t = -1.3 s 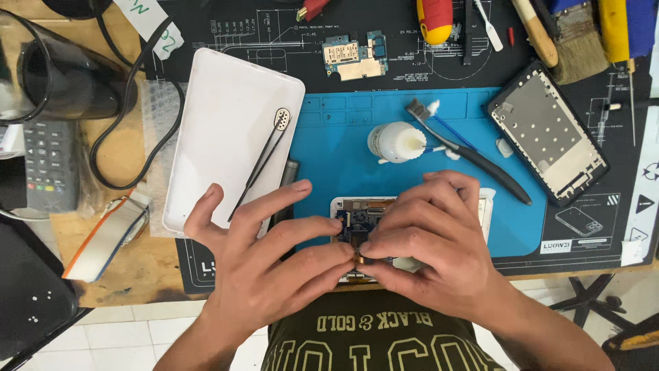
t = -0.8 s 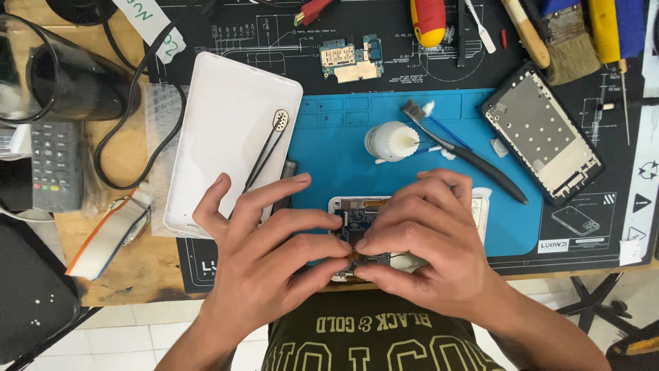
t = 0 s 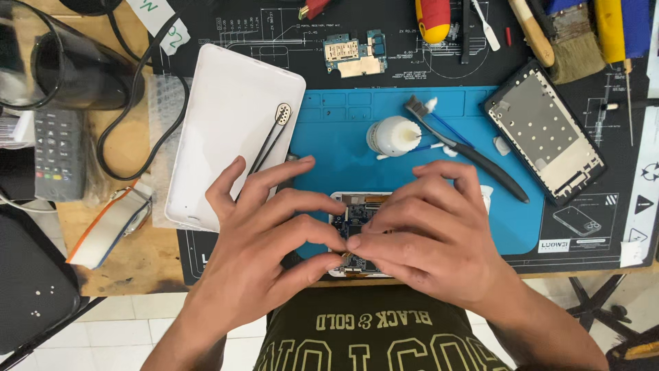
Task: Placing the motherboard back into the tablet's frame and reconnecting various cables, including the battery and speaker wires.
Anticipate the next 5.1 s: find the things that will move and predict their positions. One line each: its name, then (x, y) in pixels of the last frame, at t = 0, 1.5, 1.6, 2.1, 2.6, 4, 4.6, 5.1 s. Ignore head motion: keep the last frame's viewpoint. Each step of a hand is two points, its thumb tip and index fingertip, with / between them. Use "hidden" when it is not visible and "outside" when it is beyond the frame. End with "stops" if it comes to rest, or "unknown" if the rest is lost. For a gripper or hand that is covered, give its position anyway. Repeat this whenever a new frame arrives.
small camera module with orange flex cable: (347, 254) (342, 233) (342, 232) (348, 232) (343, 239) (341, 215) stops
left hand: (343, 259)/(339, 255) (320, 233)/(325, 254) (320, 235)/(325, 251) (340, 234)/(330, 246) (339, 238)/(329, 245) (335, 211)/(322, 227) stops
right hand: (361, 247)/(349, 247) (346, 252)/(356, 232) (348, 254)/(357, 232) (350, 252)/(360, 233) (352, 250)/(361, 230) (342, 234)/(355, 221) (342, 232)/(352, 224) (349, 245)/(362, 224)

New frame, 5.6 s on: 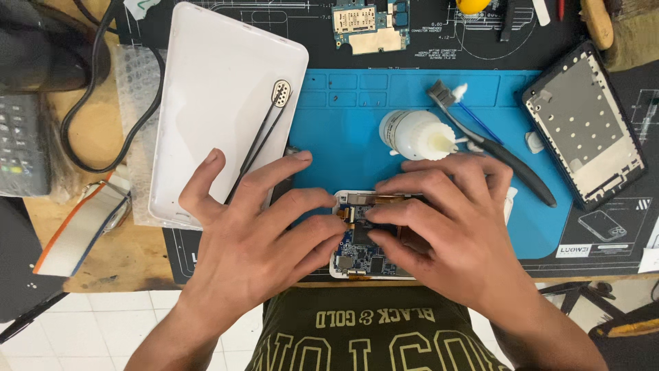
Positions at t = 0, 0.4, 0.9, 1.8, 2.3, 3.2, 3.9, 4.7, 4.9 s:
small camera module with orange flex cable: (346, 218) (347, 220) (345, 221) (345, 229) (350, 229) (348, 237) (345, 251) (343, 256) (343, 257)
left hand: (344, 216)/(328, 237) (341, 218)/(330, 237) (335, 233)/(332, 243) (338, 216)/(330, 229) (339, 222)/(337, 236) (339, 231)/(329, 243) (337, 254)/(326, 258) (344, 257)/(332, 263) (339, 245)/(329, 254)
right hand: (365, 236)/(371, 221) (352, 244)/(363, 229) (348, 248)/(359, 239) (361, 240)/(375, 230) (361, 236)/(366, 226) (347, 255)/(365, 234) (352, 258)/(362, 253) (345, 262)/(356, 258) (341, 261)/(347, 257)

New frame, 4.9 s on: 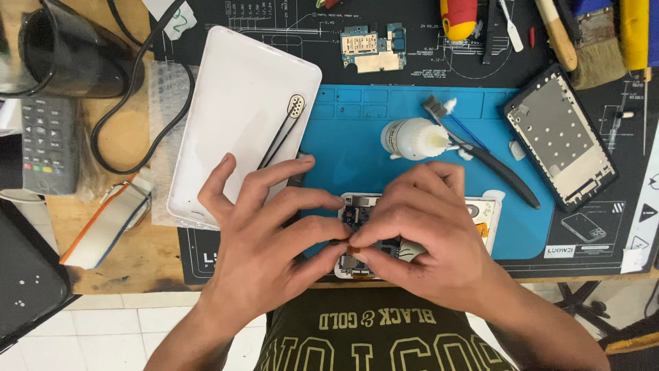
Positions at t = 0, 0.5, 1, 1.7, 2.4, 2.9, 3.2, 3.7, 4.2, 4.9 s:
small camera module with orange flex cable: (351, 247) (352, 248) (350, 248) (343, 217) (356, 207) (353, 203) (354, 203) stops
left hand: (348, 235)/(339, 245) (350, 243)/(343, 244) (343, 239)/(345, 239) (341, 209)/(337, 209) (352, 195)/(347, 198) (352, 196)/(347, 192) (349, 197)/(347, 192) (346, 197)/(346, 204) (352, 194)/(346, 203) (350, 194)/(335, 211)
right hand: (349, 252)/(356, 247) (364, 247)/(361, 254) (354, 248)/(363, 251) (375, 230)/(389, 225) (362, 237)/(375, 200) (359, 211)/(364, 201) (363, 211)/(365, 200) (375, 209)/(377, 206) (371, 205)/(376, 204) (370, 197)/(374, 203)

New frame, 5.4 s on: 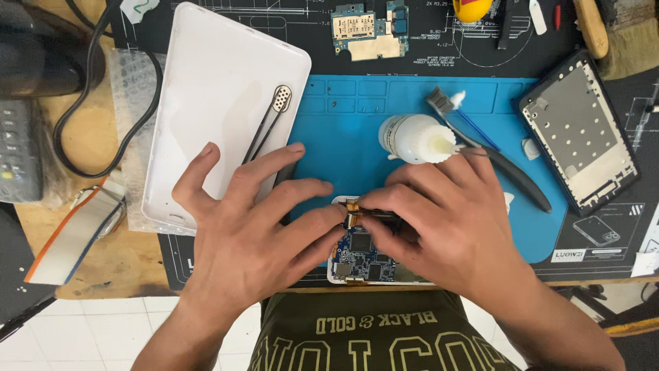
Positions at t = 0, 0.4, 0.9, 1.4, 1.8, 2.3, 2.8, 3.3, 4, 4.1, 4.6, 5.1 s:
small camera module with orange flex cable: (352, 213) (352, 215) (353, 216) (353, 216) (353, 216) (354, 211) (354, 213) (353, 212) (357, 223) (358, 232) (360, 246) (351, 262)
left hand: (345, 212)/(334, 223) (349, 213)/(332, 222) (346, 217)/(336, 216) (347, 220)/(336, 216) (349, 224)/(337, 221) (350, 222)/(329, 212) (346, 216)/(338, 218) (348, 219)/(337, 215) (345, 218)/(335, 223) (344, 236)/(336, 234) (349, 248)/(355, 242) (344, 243)/(355, 247)
right hand: (358, 215)/(368, 209) (357, 220)/(368, 208) (358, 216)/(365, 209) (361, 216)/(368, 209) (359, 211)/(369, 209) (363, 205)/(370, 205) (361, 206)/(370, 207) (361, 207)/(367, 206) (381, 210)/(368, 207) (376, 212)/(371, 212) (358, 246)/(365, 239) (354, 255)/(367, 239)

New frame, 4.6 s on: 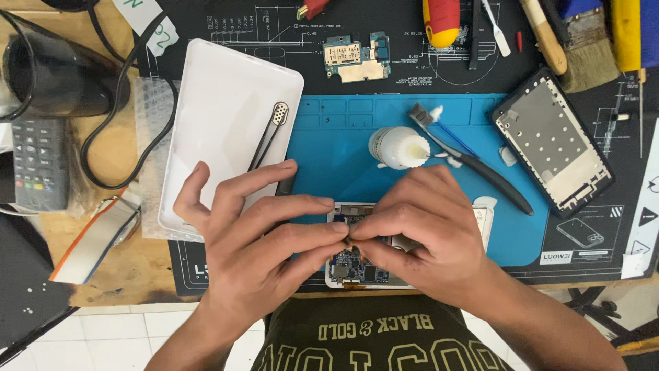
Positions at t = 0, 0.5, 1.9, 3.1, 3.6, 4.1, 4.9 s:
small camera module with orange flex cable: (349, 242) (341, 256) (342, 217) (343, 212) stops
left hand: (338, 241)/(344, 238) (333, 237)/(345, 243) (336, 209)/(326, 221) (334, 205)/(324, 222) (338, 216)/(311, 223) (338, 219)/(331, 219) (326, 206)/(332, 231)
right hand: (349, 244)/(354, 237) (344, 251)/(356, 236) (346, 227)/(364, 214) (354, 210)/(363, 212) (355, 209)/(364, 213) (366, 210)/(365, 213) (341, 238)/(359, 230)

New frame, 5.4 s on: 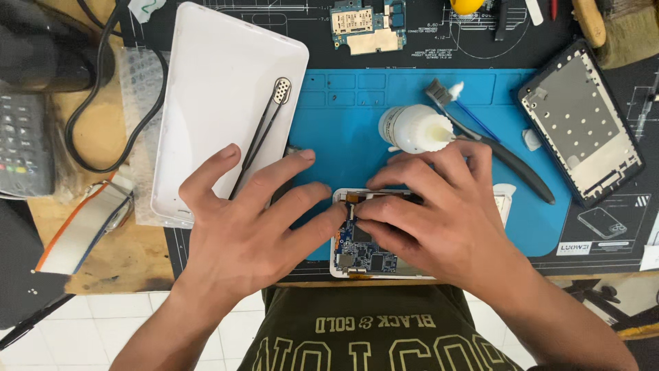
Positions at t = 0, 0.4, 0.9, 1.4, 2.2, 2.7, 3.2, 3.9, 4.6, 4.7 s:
right hand: (350, 218)/(362, 221) (356, 201)/(365, 220) (357, 212)/(356, 221) (352, 229)/(359, 220) (358, 220)/(353, 218) (353, 221)/(368, 217) (356, 217)/(378, 214) (359, 221)/(365, 219) (358, 226)/(352, 221) (361, 223)/(352, 222)

